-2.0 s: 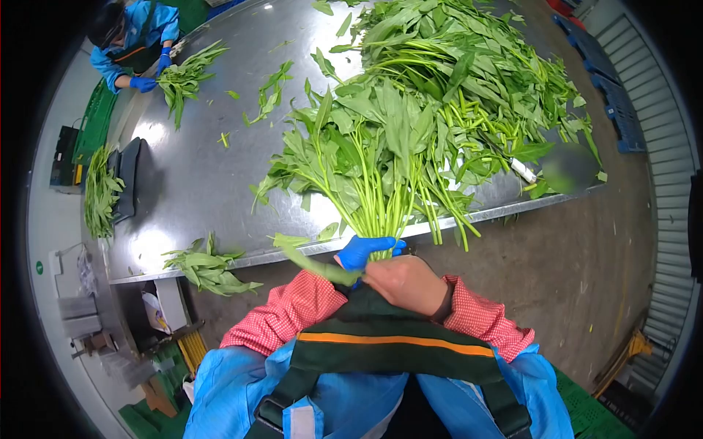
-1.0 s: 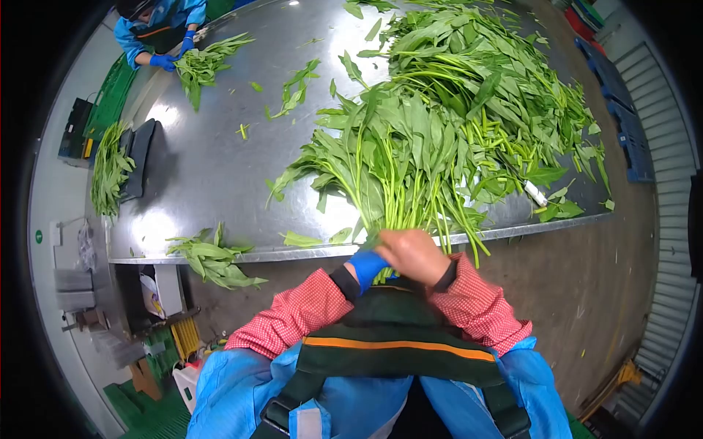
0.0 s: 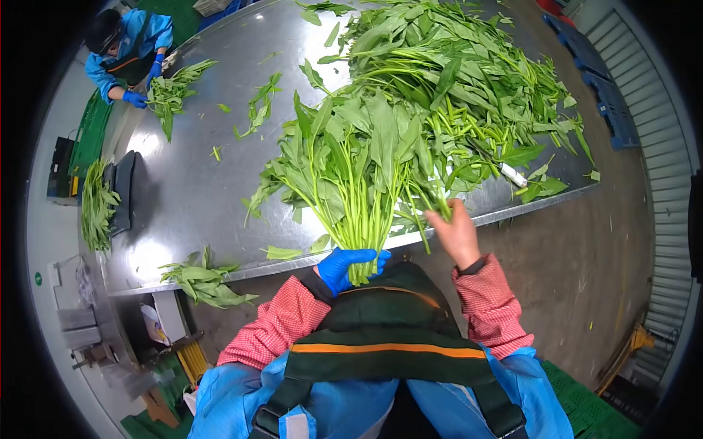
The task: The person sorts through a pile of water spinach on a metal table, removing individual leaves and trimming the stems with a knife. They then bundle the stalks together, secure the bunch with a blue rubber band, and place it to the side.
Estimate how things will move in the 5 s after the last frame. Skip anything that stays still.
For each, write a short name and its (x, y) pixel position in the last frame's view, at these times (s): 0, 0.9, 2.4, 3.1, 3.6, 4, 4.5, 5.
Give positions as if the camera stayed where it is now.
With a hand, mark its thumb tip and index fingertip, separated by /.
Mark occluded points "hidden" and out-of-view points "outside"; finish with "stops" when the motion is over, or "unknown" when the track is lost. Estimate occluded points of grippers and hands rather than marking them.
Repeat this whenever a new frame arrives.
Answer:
bunch of water spinach: (351, 176) (337, 182) (315, 191) (311, 188) (351, 211) (236, 185) (173, 80) (195, 126)
left hand: (371, 254)/(381, 244) (359, 252)/(366, 239) (367, 248)/(372, 235) (370, 247)/(364, 237) (254, 253)/(238, 226) (190, 233)/(182, 221) (126, 137)/(121, 122) (156, 178)/(155, 163)
right hand: (430, 213)/(446, 207) (372, 228)/(384, 231) (382, 232)/(388, 229) (402, 232)/(402, 230) (378, 174)/(363, 174) (334, 154)/(329, 160) (290, 189)/(291, 190) (271, 195)/(271, 193)

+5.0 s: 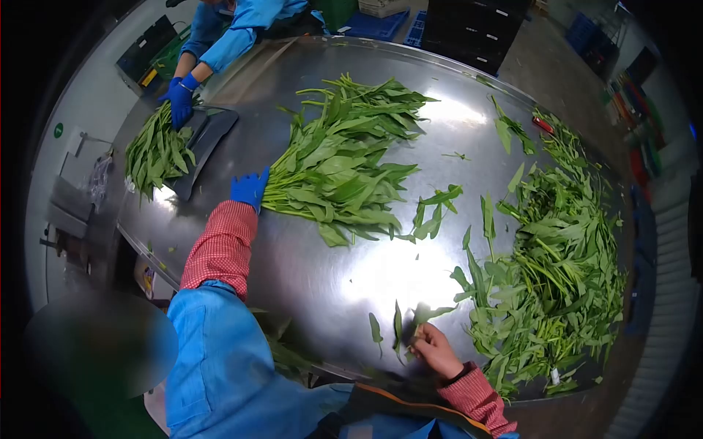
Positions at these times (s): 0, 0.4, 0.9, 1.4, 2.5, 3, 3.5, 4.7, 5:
bunch of water spinach: (335, 162) (346, 153) stops
bunch of water spinach: hidden hidden (541, 272) (541, 272) (518, 309) (494, 364) (535, 345) (463, 299) (455, 300)
white-handled knife: (554, 371) (554, 371) (554, 371) (554, 371) (554, 371) (554, 371) (554, 371) (550, 359) (536, 350)
left hand: (257, 188)/(265, 168) (292, 224)/(292, 188) (480, 361)/(482, 335) (534, 353)/(535, 331) (528, 317)/(534, 314) (541, 357)/(536, 333) (580, 372)/(582, 346) (514, 345)/(518, 329) (514, 340)/(518, 332)
right hand: (414, 341)/(415, 340) (416, 361)/(421, 344) (525, 365)/(527, 352) (568, 286)/(582, 267) (541, 357)/(555, 333) (609, 306)/(614, 303) (601, 359)/(604, 355) (546, 370)/(549, 366) (532, 360)/(533, 358)

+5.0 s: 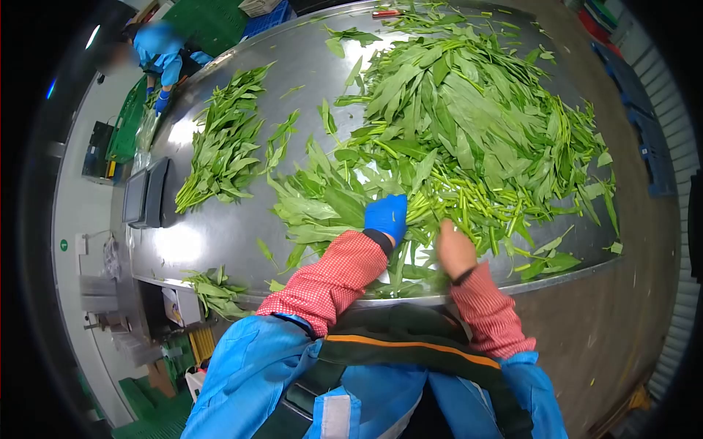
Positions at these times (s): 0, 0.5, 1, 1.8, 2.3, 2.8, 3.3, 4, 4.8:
bunch of water spinach: (346, 203) (337, 203) (326, 178) (373, 176) (331, 203) (320, 218) (317, 226) (326, 232) (316, 229)
white-handled knife: (442, 219) (501, 224) (511, 245) stops
left hand: (401, 215)/(400, 205) (384, 219)/(375, 186) (269, 126)/(288, 114) (349, 228)/(329, 186) (296, 221)/(297, 177) (292, 238)/(283, 194) (293, 256)/(288, 226) (306, 269)/(308, 239) (281, 254)/(281, 223)
right hand: (444, 234)/(447, 232) (493, 245)/(506, 228) (357, 221)/(392, 128) (419, 176)/(390, 169) (382, 194)/(416, 173) (458, 155)/(456, 159) (447, 173)/(444, 154) (473, 142)/(468, 142) (440, 150)/(429, 156)

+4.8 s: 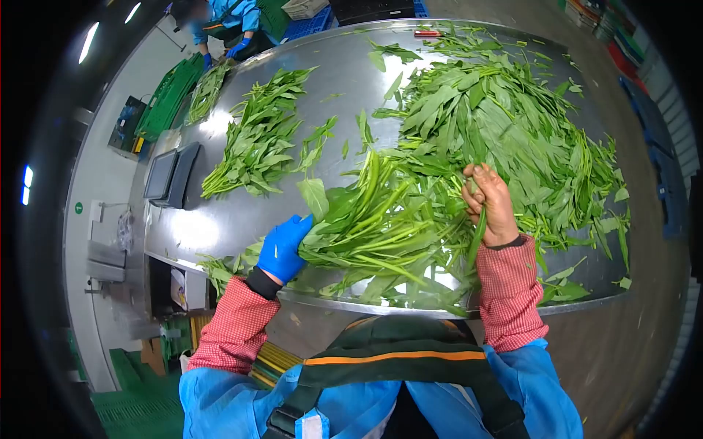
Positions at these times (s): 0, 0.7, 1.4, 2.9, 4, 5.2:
bunch of water spinach: (346, 228) (343, 234) (367, 240) (328, 239) (362, 222) (373, 223)
left hand: (308, 249)/(313, 218) (303, 233)/(328, 201) (330, 242)/(331, 201) (324, 285)/(338, 267) (338, 257)/(338, 223) (339, 256)/(338, 218)
right hand: (472, 168)/(462, 172) (412, 206)/(419, 191) (411, 214)/(406, 187) (420, 180)/(412, 177) (400, 211)/(397, 205) (446, 219)/(426, 195)

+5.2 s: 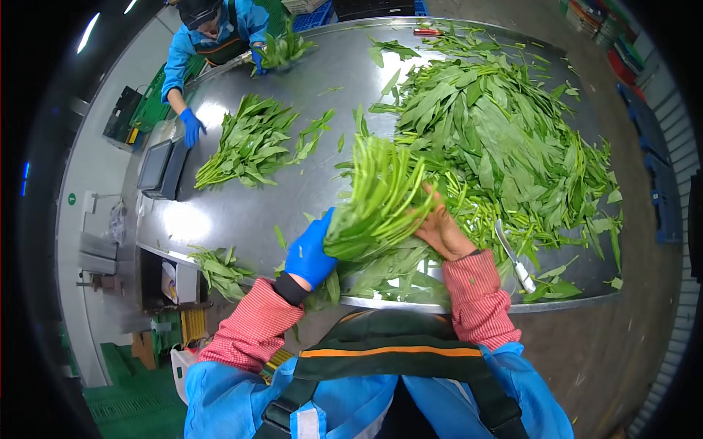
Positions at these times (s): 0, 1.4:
bunch of water spinach: (368, 214) (379, 233)
left hand: (334, 247)/(333, 209) (358, 259)/(372, 220)
right hand: (441, 211)/(421, 189) (465, 178)/(413, 169)

